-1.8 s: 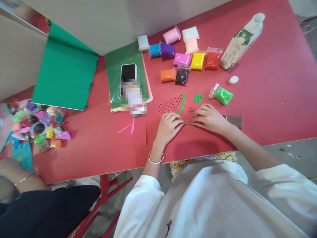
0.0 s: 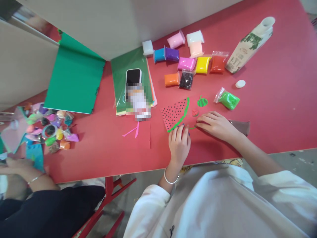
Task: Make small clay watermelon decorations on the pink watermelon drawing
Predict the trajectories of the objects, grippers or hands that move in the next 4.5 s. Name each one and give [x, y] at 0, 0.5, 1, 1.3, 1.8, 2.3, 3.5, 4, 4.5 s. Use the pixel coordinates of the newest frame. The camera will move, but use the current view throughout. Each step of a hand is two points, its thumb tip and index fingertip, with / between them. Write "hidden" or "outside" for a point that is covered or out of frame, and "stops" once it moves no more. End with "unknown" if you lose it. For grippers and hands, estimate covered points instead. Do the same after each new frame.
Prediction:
left hand: [186, 135]/[188, 126] [190, 139]/[190, 128] [193, 139]/[190, 128] [194, 139]/[190, 128] [193, 138]/[189, 125] [190, 138]/[189, 127] [188, 136]/[189, 126] [187, 137]/[189, 126] [186, 140]/[190, 129]
right hand: [200, 127]/[197, 125] [199, 127]/[197, 125] [200, 125]/[197, 124] [201, 126]/[198, 125] [205, 131]/[197, 126] [201, 137]/[194, 126] stops

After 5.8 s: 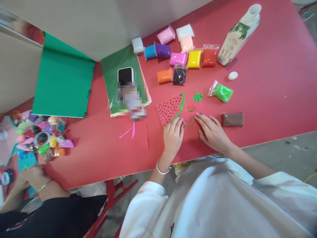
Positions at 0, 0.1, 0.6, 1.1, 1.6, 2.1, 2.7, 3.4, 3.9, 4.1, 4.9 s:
left hand: [181, 127]/[183, 119] [182, 126]/[183, 119] [182, 131]/[185, 122] [184, 136]/[187, 125] [187, 139]/[190, 126] [185, 137]/[188, 126] [185, 137]/[185, 123] [187, 135]/[184, 120] [186, 133]/[183, 119] [186, 133]/[184, 120] [185, 134]/[185, 122]
right hand: [201, 131]/[195, 117] [200, 130]/[195, 117] [199, 131]/[192, 119] [199, 134]/[190, 124] [199, 136]/[191, 125] [200, 135]/[192, 124] [199, 135]/[192, 124] [199, 134]/[192, 121] [198, 132]/[194, 117] [198, 131]/[194, 117] [196, 133]/[192, 121]

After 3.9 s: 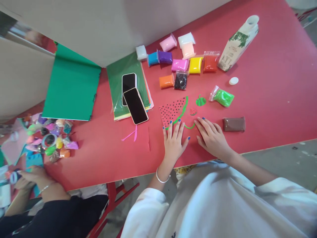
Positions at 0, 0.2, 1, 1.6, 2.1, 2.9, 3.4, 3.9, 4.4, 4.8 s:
left hand: [187, 137]/[184, 123] [187, 137]/[185, 124] [187, 138]/[186, 126] [187, 139]/[187, 127] [186, 139]/[187, 128] [187, 140]/[188, 127] [187, 140]/[188, 128] [189, 139]/[187, 126] [184, 134]/[183, 124] [182, 133]/[182, 124]
right hand: [199, 136]/[196, 121] [199, 136]/[196, 121] [198, 137]/[193, 125] [198, 137]/[190, 128] [198, 138]/[193, 127] [199, 138]/[194, 124] [199, 137]/[195, 123] [199, 137]/[194, 125] [198, 136]/[195, 122] [203, 90]/[201, 75]

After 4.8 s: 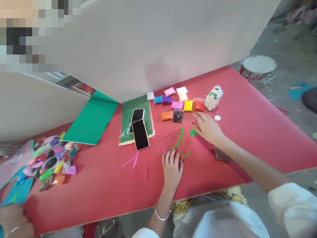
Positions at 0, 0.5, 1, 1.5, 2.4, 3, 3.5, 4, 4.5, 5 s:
bag of red clay: [199, 105] [198, 113] [204, 148] [197, 181] [189, 179] [184, 176] [185, 174] [192, 180] [193, 176] [197, 174]
left hand: [180, 161]/[180, 152] [181, 163]/[185, 158] [194, 156]/[197, 154] [200, 183]/[199, 190] [189, 187]/[190, 191] [186, 183]/[187, 190] [185, 183]/[184, 195] [185, 178]/[182, 188] [189, 181]/[187, 174] [192, 177]/[192, 176]
right hand: [195, 125]/[193, 114] [199, 117]/[198, 107] [215, 156]/[200, 154] [199, 194]/[204, 190] [194, 186]/[199, 193] [190, 185]/[194, 192] [192, 185]/[195, 183] [192, 190]/[187, 173] [194, 181]/[190, 169] [198, 178]/[195, 171]

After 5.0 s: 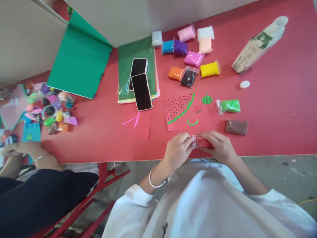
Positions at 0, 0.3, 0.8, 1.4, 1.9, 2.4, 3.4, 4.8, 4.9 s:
bag of red clay: [202, 141] [201, 144] [203, 141] [210, 134] [209, 135] [204, 139] [204, 140] [199, 147] [199, 147]
small piece of red clay: hidden hidden hidden [172, 137] [180, 136] hidden hidden hidden hidden
left hand: [195, 144]/[194, 142] [194, 147]/[192, 143] [193, 143]/[193, 139] [168, 137]/[173, 133] [177, 142]/[181, 137] [187, 151]/[197, 143] [194, 142]/[193, 137] [191, 147]/[190, 144] [190, 146]/[190, 144]
right hand: [201, 145]/[199, 139] [200, 148]/[197, 141] [201, 146]/[198, 137] [205, 138]/[207, 128] [205, 140]/[207, 130] [200, 143]/[200, 134] [197, 144]/[200, 132] [191, 153]/[193, 142] [191, 153]/[193, 142]

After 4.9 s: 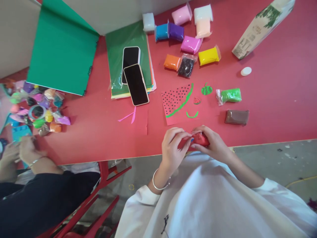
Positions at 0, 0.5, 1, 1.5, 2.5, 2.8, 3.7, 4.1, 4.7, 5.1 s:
bag of red clay: [200, 139] [200, 136] [200, 143] [209, 132] [227, 119] [235, 114] [234, 90] [232, 97] [231, 102] [234, 104]
left hand: [191, 139]/[191, 136] [190, 144]/[194, 142] [183, 148]/[185, 144] [184, 132]/[185, 131] [195, 151]/[191, 134] [197, 150]/[189, 133] [193, 144]/[188, 129] [192, 145]/[190, 130] [178, 141]/[184, 127] [175, 139]/[181, 129]
right hand: [192, 146]/[193, 134] [194, 142]/[195, 133] [196, 152]/[197, 139] [206, 137]/[205, 131] [224, 121]/[227, 113] [233, 116]/[239, 107] [232, 90]/[234, 83] [226, 100]/[233, 86] [224, 112]/[227, 99] [205, 129]/[201, 123]

